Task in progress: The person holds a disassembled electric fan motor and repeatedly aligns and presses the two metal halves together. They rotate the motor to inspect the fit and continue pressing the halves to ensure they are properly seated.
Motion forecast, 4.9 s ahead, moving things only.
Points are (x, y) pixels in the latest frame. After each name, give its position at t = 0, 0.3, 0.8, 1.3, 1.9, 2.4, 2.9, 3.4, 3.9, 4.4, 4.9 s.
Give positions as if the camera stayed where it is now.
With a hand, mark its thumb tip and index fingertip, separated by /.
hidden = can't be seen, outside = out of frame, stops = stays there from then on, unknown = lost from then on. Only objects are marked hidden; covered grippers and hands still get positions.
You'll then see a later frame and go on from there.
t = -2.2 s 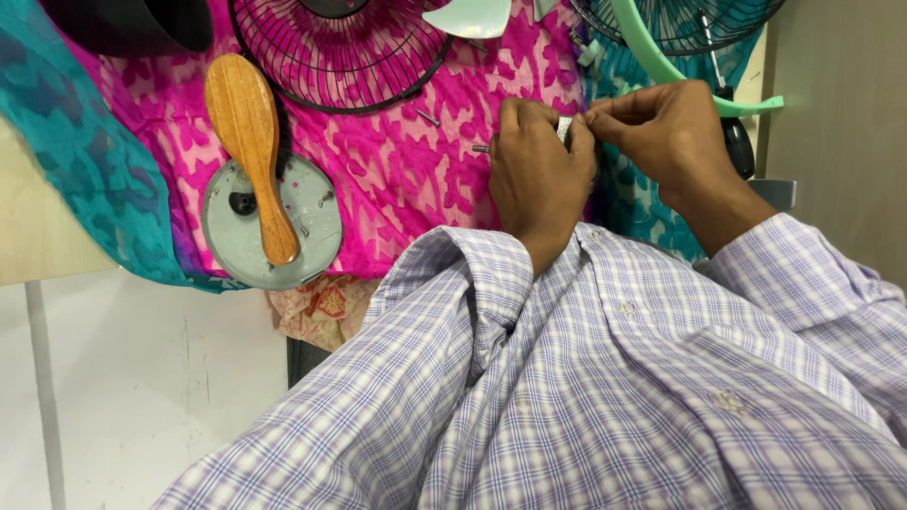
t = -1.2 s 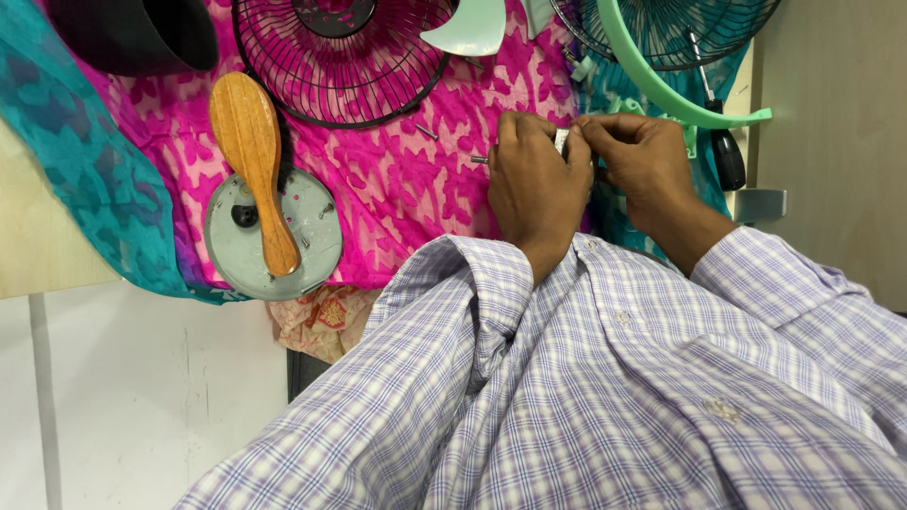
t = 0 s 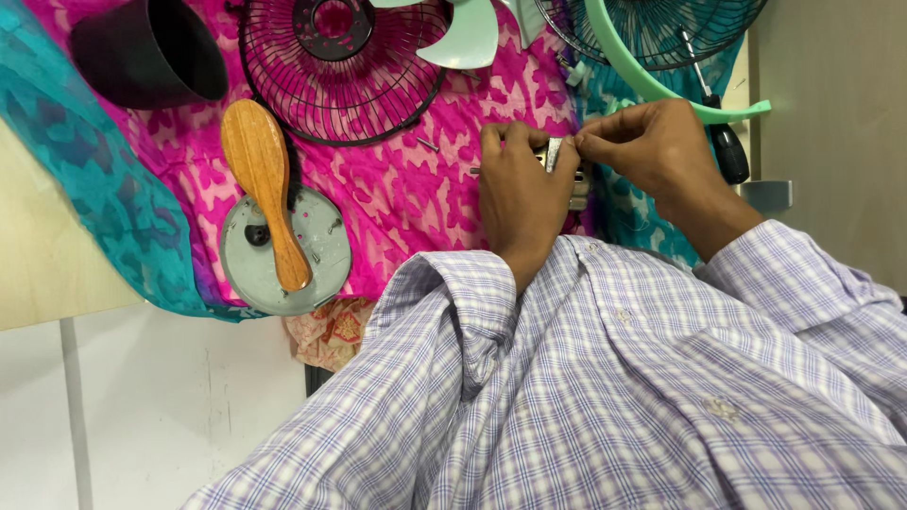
left hand: (571, 140)/(541, 143) (569, 140)/(540, 145) (568, 147)/(538, 147) (565, 145)/(541, 150) (565, 149)/(538, 149) (566, 147)/(538, 146) (562, 147)/(539, 151) (564, 147)/(538, 150) (561, 146)/(539, 151) (561, 150)/(534, 153) (554, 139)/(522, 133)

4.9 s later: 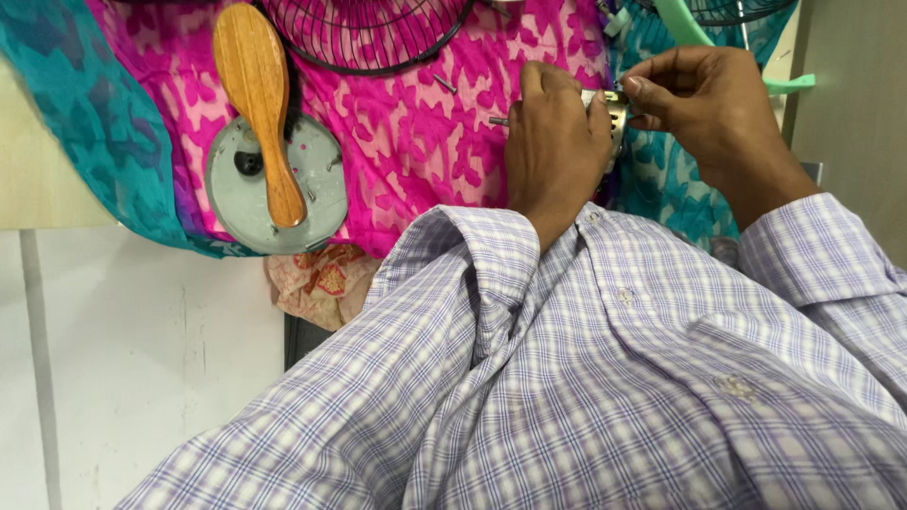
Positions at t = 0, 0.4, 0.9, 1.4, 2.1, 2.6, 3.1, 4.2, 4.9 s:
left hand: (602, 95)/(566, 86) (603, 99)/(571, 88) (609, 96)/(577, 97) (606, 107)/(574, 103) (601, 104)/(571, 94) (604, 104)/(567, 87) (603, 104)/(565, 89) (605, 101)/(570, 95) (605, 103)/(577, 99)
right hand: (635, 87)/(630, 82) (632, 93)/(633, 78) (630, 99)/(636, 84) (627, 103)/(637, 87) (636, 92)/(635, 79) (625, 96)/(634, 85) (633, 103)/(641, 96) (621, 93)/(631, 88) (616, 98)/(632, 106)

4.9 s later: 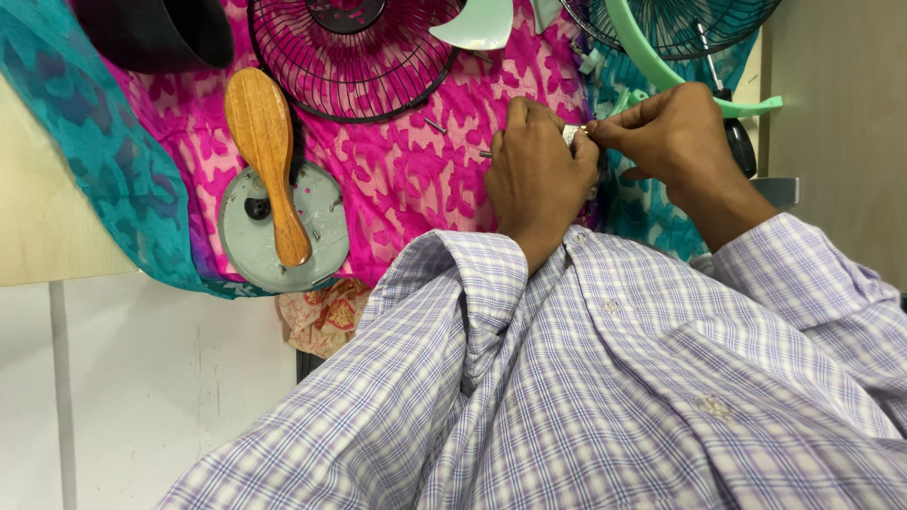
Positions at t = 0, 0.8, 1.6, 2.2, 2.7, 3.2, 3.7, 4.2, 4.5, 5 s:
left hand: (584, 136)/(558, 133) (585, 137)/(550, 128) (582, 132)/(555, 129) (577, 129)/(546, 125) (573, 124)/(542, 121) (574, 129)/(548, 130) (574, 131)/(550, 132) stops
right hand: (595, 129)/(611, 135) (603, 130)/(595, 129) (600, 122)/(575, 116) (591, 115)/(570, 125) (587, 113)/(568, 116) (591, 117)/(562, 118) (587, 121)/(571, 131) (589, 128)/(590, 121) (590, 138)/(598, 126) (585, 136)/(599, 128)

